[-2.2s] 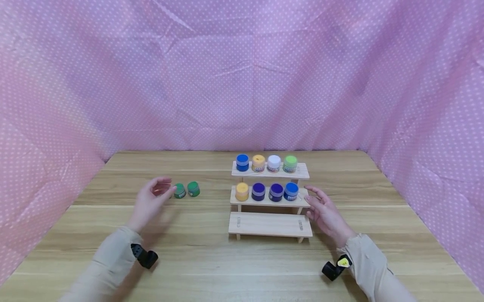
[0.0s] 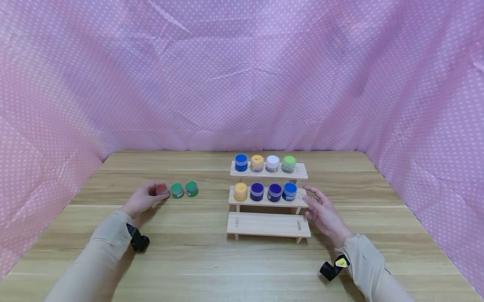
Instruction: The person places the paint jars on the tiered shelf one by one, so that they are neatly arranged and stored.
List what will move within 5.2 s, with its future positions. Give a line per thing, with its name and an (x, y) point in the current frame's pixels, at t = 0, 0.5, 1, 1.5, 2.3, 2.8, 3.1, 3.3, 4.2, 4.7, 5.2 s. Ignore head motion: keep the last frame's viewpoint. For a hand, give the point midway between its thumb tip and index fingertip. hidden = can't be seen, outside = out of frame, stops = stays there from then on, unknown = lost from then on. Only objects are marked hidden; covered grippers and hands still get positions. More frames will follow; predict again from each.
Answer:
brown paint jar: (163, 191) (162, 192) (158, 192) (155, 188) (170, 182) (186, 179) (195, 179) (203, 179) (260, 198) (287, 215) (291, 219)
left hand: (163, 192) (163, 192) (158, 189) (154, 186) (171, 181) (187, 178) (196, 179) (205, 179) (265, 200) (291, 218) (295, 223)

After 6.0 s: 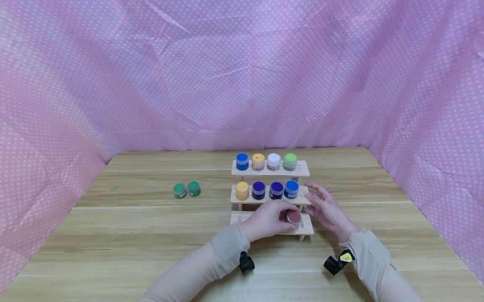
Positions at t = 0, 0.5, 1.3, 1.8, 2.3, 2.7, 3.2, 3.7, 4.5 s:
left hand: (298, 223) (300, 223) (298, 219) (291, 210) (280, 204) (260, 199) (233, 196) (209, 192) (180, 186)

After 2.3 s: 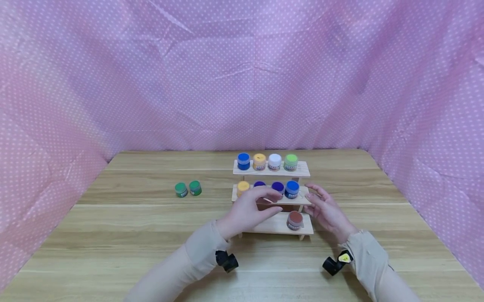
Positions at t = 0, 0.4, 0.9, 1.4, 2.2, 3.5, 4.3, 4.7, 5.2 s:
left hand: (281, 204) (261, 198) (235, 195) (210, 191) (182, 185) (180, 185) (180, 189) (180, 189) (177, 187)

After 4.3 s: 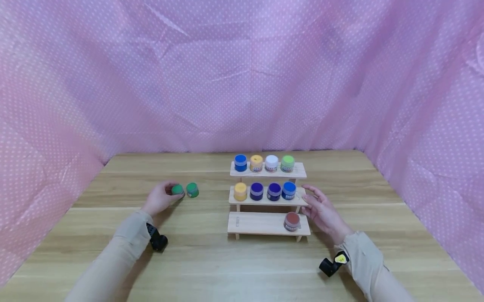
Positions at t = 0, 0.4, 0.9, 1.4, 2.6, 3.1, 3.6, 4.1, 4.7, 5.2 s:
green paint jar: (178, 191) (177, 192) (174, 190) (173, 187) (189, 178) (196, 177) (205, 178) (217, 183) (236, 189) (248, 197)
left hand: (177, 191) (177, 192) (174, 189) (173, 186) (189, 177) (198, 177) (206, 177) (219, 182) (238, 190) (251, 198)

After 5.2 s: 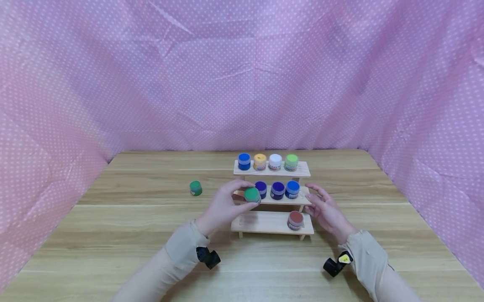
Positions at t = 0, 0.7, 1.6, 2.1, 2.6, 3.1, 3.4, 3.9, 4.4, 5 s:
green paint jar: (252, 196) (266, 210) (274, 218) (277, 221) stops
left hand: (255, 198) (271, 213) (279, 221) (282, 224) (283, 226) (284, 224) (284, 223) (282, 216) (264, 202) (231, 186)

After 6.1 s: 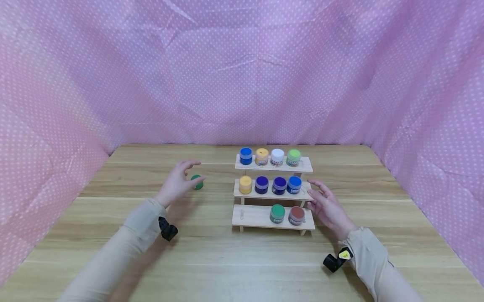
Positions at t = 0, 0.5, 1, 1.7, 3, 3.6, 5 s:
dark green paint jar: (197, 182) (197, 182) (197, 182) (197, 182) (197, 183) (197, 182) (216, 178)
left hand: (199, 171) (197, 171) (197, 174) (195, 177) (195, 180) (196, 180) (215, 178)

